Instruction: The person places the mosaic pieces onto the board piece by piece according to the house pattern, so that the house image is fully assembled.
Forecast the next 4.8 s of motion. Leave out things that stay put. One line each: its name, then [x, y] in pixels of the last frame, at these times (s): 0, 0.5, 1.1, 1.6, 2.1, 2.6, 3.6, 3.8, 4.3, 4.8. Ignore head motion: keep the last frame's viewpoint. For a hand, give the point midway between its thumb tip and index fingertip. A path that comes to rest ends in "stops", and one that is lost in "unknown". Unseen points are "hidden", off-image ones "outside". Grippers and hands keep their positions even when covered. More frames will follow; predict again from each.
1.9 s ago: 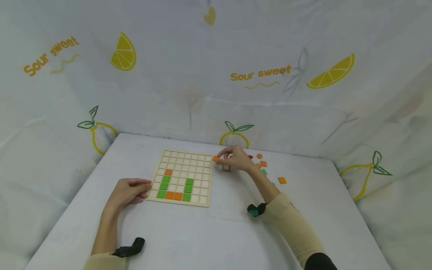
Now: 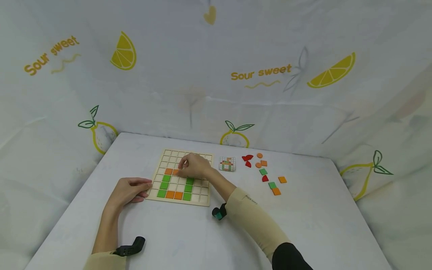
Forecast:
orange square tile: [264, 164] [264, 164] [264, 164] [264, 164] [264, 163] [265, 163] [230, 157] [219, 158] [192, 167] [185, 173]
right hand: [182, 172] [201, 159] [243, 153] [268, 160] [270, 164] [270, 165] [237, 159] [225, 161] [197, 169] [190, 175]

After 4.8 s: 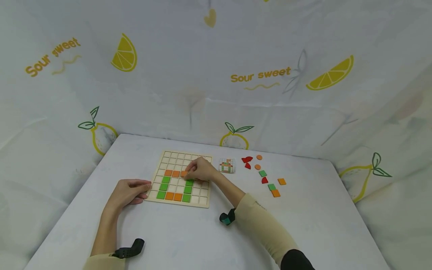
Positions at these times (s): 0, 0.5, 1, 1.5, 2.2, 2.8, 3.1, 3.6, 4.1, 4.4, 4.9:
bright orange square tile: [281, 181] [281, 181] [281, 181] [281, 181] [281, 181] [281, 181] [283, 182] [283, 182] [284, 181] [279, 178] [251, 170]
right hand: [190, 176] [190, 176] [191, 175] [206, 164] [262, 158] [286, 178] [288, 183] [288, 185] [289, 184] [284, 179] [256, 173]

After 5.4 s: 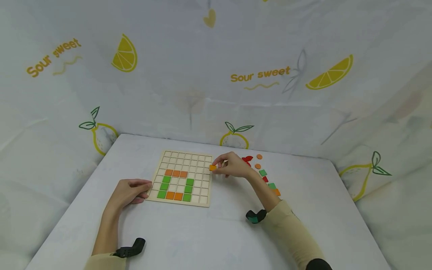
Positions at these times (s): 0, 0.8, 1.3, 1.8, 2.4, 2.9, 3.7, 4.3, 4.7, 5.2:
bright orange square tile: [213, 168] [191, 174] stops
red quarter-circle tile: [248, 165] [248, 165] [248, 165] [248, 165] [248, 165] [248, 165] [247, 165] [241, 161] [217, 164] [198, 174]
right hand: [218, 171] [195, 177] [197, 176] [195, 177] [222, 160] [251, 162] [251, 167] [244, 165] [221, 168] [201, 178]

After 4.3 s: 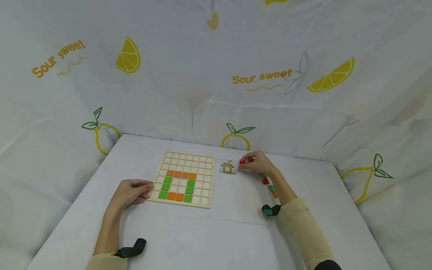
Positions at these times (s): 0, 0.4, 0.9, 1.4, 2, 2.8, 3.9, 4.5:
red quarter-circle tile: [242, 163] [219, 165] [199, 174] stops
right hand: [246, 166] [222, 169] [202, 178] [202, 177] [205, 175] [245, 159] [249, 163] [249, 163]

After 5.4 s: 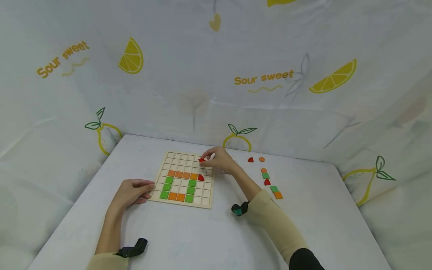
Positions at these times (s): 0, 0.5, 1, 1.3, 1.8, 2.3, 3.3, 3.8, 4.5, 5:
red quarter-circle tile: [202, 160] [172, 167] [165, 171] stops
right hand: [205, 163] [175, 171] [168, 174] [166, 174] [170, 172] [169, 171] [205, 152] [244, 153] [256, 161] [256, 162]

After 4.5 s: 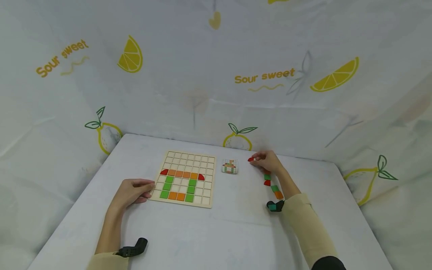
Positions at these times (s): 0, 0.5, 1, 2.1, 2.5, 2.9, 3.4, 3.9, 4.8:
red quarter-circle tile: [251, 160] [250, 159] [243, 154] [176, 165] [174, 166] stops
right hand: [257, 161] [257, 161] [249, 157] [182, 167] [178, 168] [179, 167] [191, 160] [225, 148] [265, 167]

